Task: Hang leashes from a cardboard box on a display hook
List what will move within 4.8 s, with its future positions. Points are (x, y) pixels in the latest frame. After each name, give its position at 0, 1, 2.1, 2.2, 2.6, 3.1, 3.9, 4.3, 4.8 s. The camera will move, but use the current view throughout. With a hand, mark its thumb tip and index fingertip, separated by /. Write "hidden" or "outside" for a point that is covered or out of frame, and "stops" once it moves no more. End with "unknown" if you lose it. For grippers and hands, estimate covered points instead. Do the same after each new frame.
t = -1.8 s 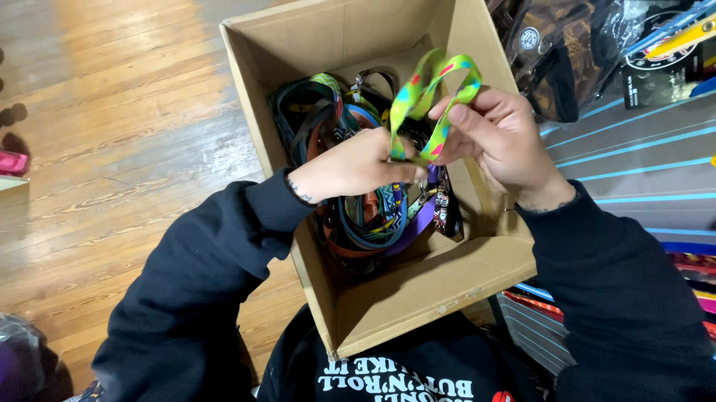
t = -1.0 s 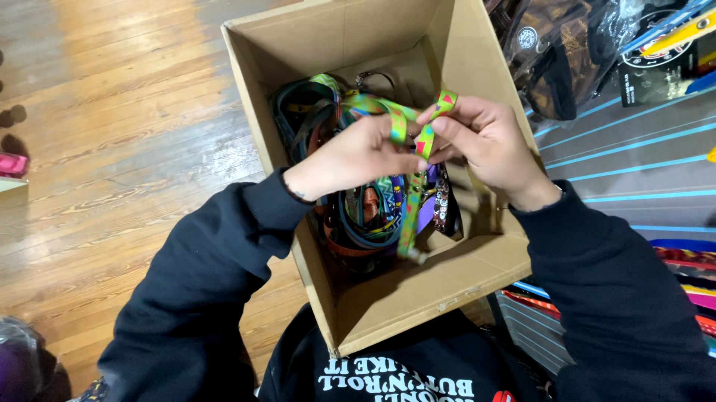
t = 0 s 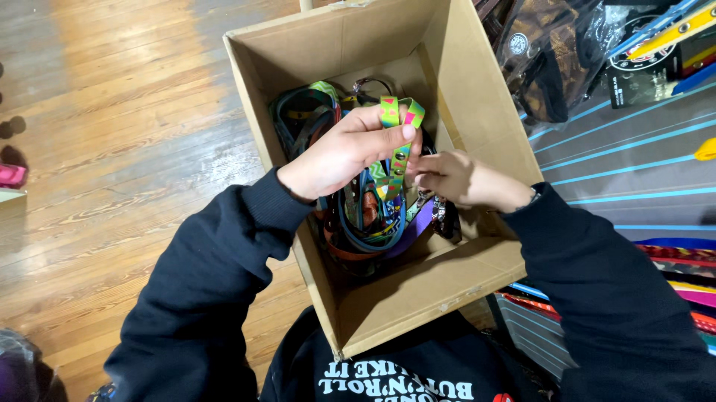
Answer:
lime green patterned leash: (398, 140) (399, 158) (456, 232) (468, 244) (497, 286) (635, 337) outside outside hidden
left hand: (415, 130)/(426, 140) (422, 156)/(421, 175) (455, 257)/(449, 232) (465, 266)/(458, 248) (520, 321)/(503, 302) outside/(643, 391) outside outside unknown
right hand: (418, 178)/(410, 182) (404, 200)/(406, 198) (467, 243)/(472, 231) (476, 254)/(488, 238) (524, 292)/(544, 266) outside outside outside unknown

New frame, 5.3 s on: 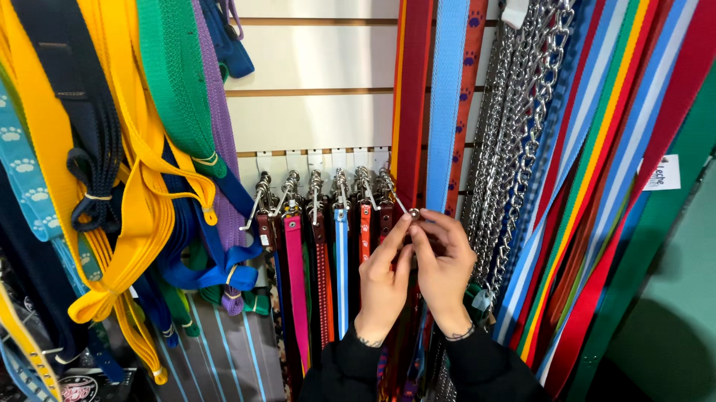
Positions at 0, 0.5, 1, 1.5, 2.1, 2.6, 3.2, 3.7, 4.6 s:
lime green patterned leash: (413, 219) (385, 321) (376, 333) (384, 259) (384, 259) hidden hidden hidden hidden
left hand: (409, 249)/(407, 218) (400, 240)/(402, 216) (394, 241)/(390, 210) (372, 286)/(374, 248) outside outside outside outside outside
right hand: (415, 228)/(422, 213) (407, 232)/(403, 218) (395, 241)/(389, 210) (376, 289)/(379, 250) outside outside outside outside outside

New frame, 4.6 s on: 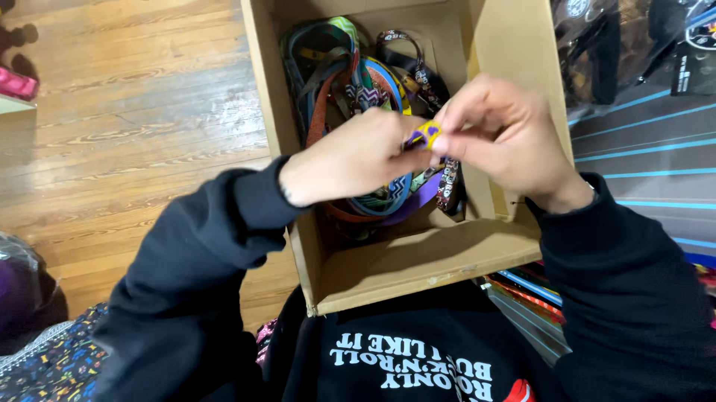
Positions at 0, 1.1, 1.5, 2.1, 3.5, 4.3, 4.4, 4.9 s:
purple and yellow paw-print leash: (425, 136) (448, 111) (411, 91) (460, 87) (427, 91) (434, 80) (430, 84) (443, 85)
left hand: (433, 159)/(414, 163) (429, 162)/(419, 164) (430, 124)/(446, 120) (415, 121)/(403, 129) (439, 123)/(445, 122) (413, 142)/(420, 127) (410, 145)/(420, 131) (413, 139)/(406, 138)
right hand: (433, 145)/(448, 129) (511, 53)/(480, 58) (402, 136)/(410, 110) (521, 65)/(480, 79) (423, 141)/(415, 143) (458, 107)/(441, 125) (453, 106)/(438, 126) (473, 83)/(457, 94)

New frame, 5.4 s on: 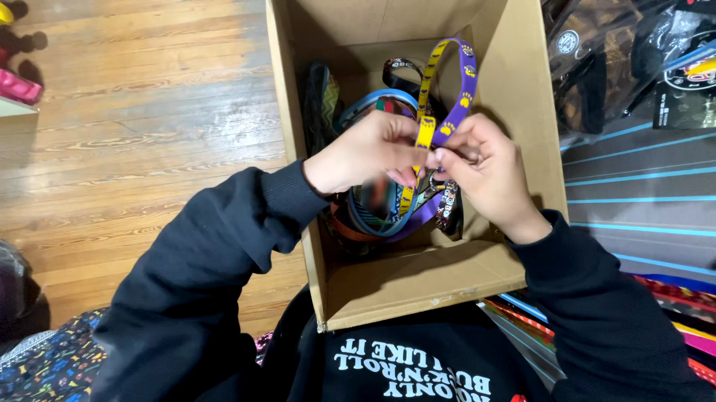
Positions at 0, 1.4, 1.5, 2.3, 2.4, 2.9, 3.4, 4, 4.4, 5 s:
purple and yellow paw-print leash: (441, 123) (466, 163) (473, 169) (532, 285) (560, 290) outside outside outside hidden hidden
left hand: (433, 160)/(439, 153) (440, 193)/(434, 189) (441, 211)/(440, 197) (543, 343)/(533, 309) (567, 348)/(562, 319) outside outside outside outside unknown
right hand: (437, 151)/(441, 140) (461, 210)/(466, 201) (459, 215)/(467, 207) (526, 300)/(548, 288) (544, 308)/(573, 298) outside outside outside unknown

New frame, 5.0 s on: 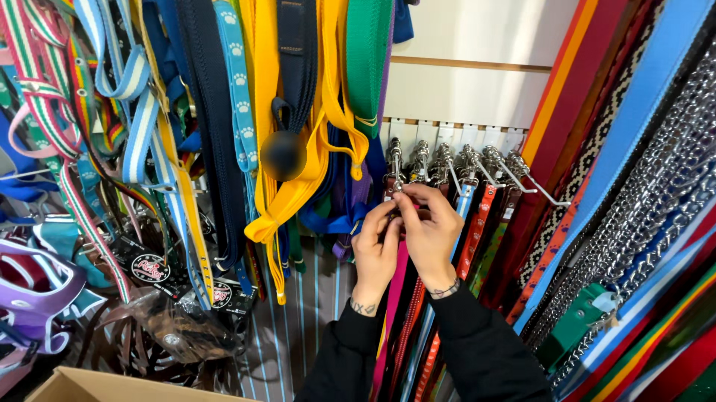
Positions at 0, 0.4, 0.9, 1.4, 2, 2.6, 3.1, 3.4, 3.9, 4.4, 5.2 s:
purple and yellow paw-print leash: (394, 212) (393, 217) (392, 232) (392, 234) (377, 218) (377, 218) hidden hidden hidden hidden hidden
left hand: (396, 221)/(395, 205) (391, 217)/(392, 200) (390, 207)/(394, 186) (387, 206)/(391, 179) (341, 284)/(336, 256) outside outside outside outside outside outside
right hand: (398, 192)/(403, 188) (400, 197)/(402, 189) (399, 217)/(394, 187) (399, 212)/(390, 180) (352, 293)/(340, 260) outside outside outside outside outside outside

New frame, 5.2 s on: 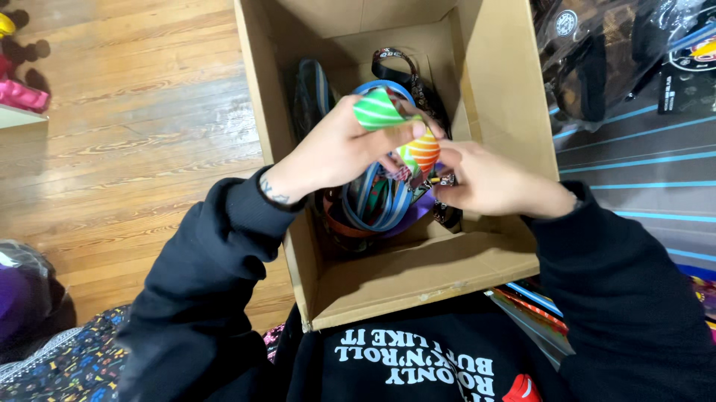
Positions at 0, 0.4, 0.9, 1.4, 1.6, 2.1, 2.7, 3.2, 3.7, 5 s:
rainbow striped and zigzag leash: (403, 134) (434, 93) (435, 79) (400, 88) (427, 86) (432, 101) (421, 111) (436, 114) (415, 128) (449, 219)
left hand: (423, 129)/(438, 134) (432, 150)/(426, 122) (424, 131)/(435, 139) (412, 97)/(438, 97) (424, 125)/(424, 143) (440, 146)/(430, 168) (414, 121)/(413, 139) (446, 151)/(442, 172) (443, 142)/(442, 145) (472, 302)/(472, 279)
right hand: (424, 196)/(411, 167) (434, 157)/(421, 151) (435, 146)/(412, 130) (415, 155)/(402, 160) (461, 114)/(447, 118) (446, 135)/(440, 142) (444, 132)/(432, 133) (447, 105)/(446, 96) (393, 200)/(407, 188) (495, 298)/(494, 289)

